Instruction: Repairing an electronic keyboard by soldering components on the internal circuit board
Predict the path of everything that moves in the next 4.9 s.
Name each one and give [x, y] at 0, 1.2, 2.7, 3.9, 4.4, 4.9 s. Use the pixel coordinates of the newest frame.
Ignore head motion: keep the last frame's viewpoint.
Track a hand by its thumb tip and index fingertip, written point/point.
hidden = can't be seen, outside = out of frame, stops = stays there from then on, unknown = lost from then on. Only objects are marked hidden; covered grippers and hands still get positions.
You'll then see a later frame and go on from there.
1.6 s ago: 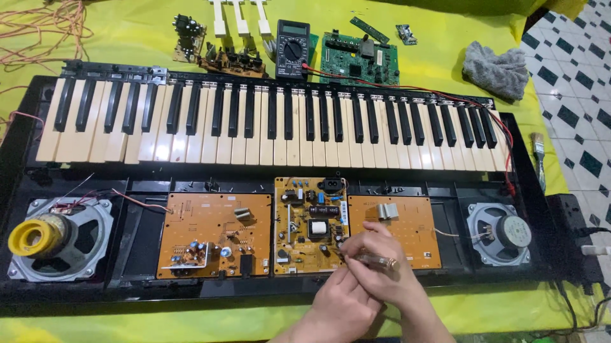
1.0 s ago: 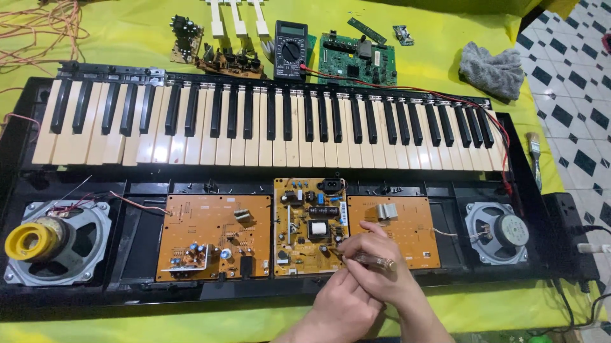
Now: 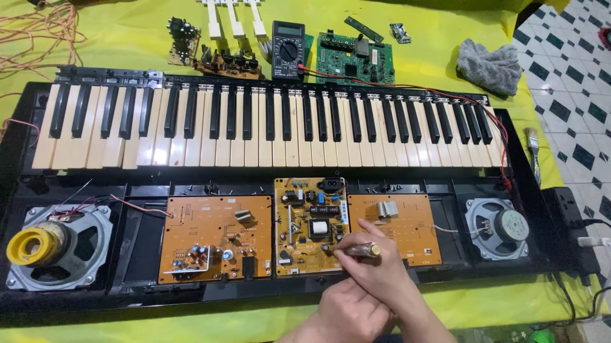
clear-handled tester screwdriver with brass cap: [356, 251] [358, 256] [353, 260] [383, 260] [376, 259] [374, 264]
right hand: [335, 252]/[339, 251] [338, 252]/[341, 255] [328, 265]/[333, 262] [361, 257]/[363, 256] [357, 258]/[359, 255] [355, 263]/[355, 262]

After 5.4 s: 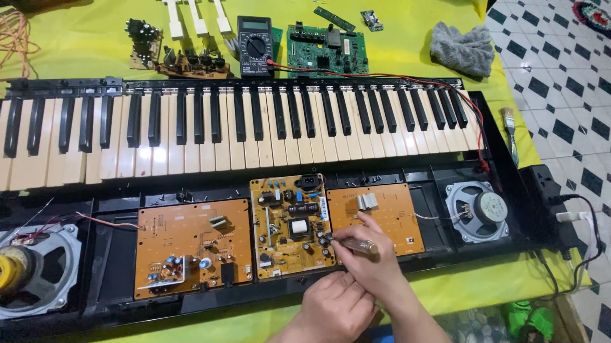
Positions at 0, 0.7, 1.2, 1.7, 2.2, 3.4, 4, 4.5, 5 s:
clear-handled tester screwdriver with brass cap: [353, 243] [359, 234] [331, 231] [322, 229] [330, 230] [357, 222] [350, 221] [345, 225] [345, 226]
left hand: [381, 296]/[367, 301] [384, 299]/[376, 293] [385, 294]/[375, 297] [384, 295]/[376, 297] [382, 294]/[377, 291] [383, 299]/[379, 288] [381, 299]/[374, 295] stops
right hand: [333, 245]/[335, 239] [335, 235]/[338, 226] [322, 235]/[322, 226] [321, 232]/[319, 223] [321, 231]/[319, 228] [336, 224]/[334, 224] [331, 226]/[330, 222] [326, 228]/[324, 221] [326, 229]/[325, 222]

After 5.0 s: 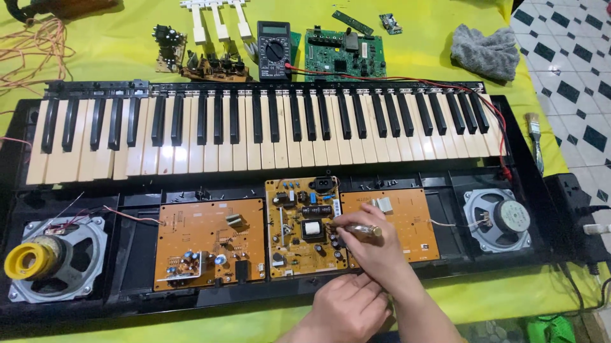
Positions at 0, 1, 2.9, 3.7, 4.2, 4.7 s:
clear-handled tester screwdriver with brass cap: [357, 229] [360, 230] [366, 243] [366, 243] [378, 237] [369, 239]
right hand: [338, 231]/[337, 224] [337, 233]/[341, 225] [340, 240]/[343, 233] [341, 235]/[342, 230] [356, 225]/[359, 229] [345, 232]/[349, 231]

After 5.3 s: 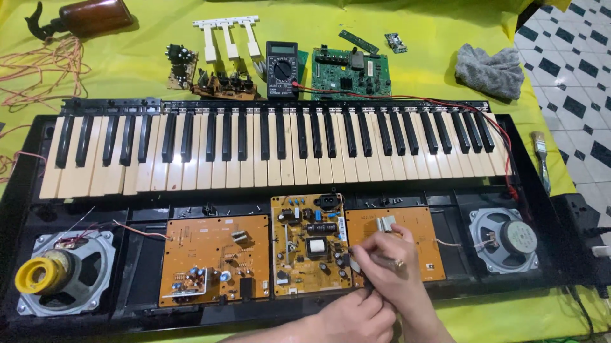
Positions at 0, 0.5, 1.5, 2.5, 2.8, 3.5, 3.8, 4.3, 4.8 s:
clear-handled tester screwdriver with brass cap: [380, 258] [377, 262] [375, 222] [377, 207] [375, 205] [369, 209] [354, 203] stops
left hand: [393, 325]/[386, 323] [391, 319]/[384, 320] [381, 306]/[386, 301] [396, 320]/[390, 307] [394, 323]/[389, 312] [394, 317]/[389, 305] [395, 317]/[392, 302] [381, 305]/[385, 300] [387, 313]/[387, 301]
right hand: [355, 247]/[363, 257] [350, 252]/[357, 259] [354, 221]/[354, 221] [355, 210]/[354, 207] [352, 208]/[352, 207] [346, 212]/[346, 212] [336, 212]/[336, 209] [321, 215]/[332, 215] [325, 210]/[332, 212]

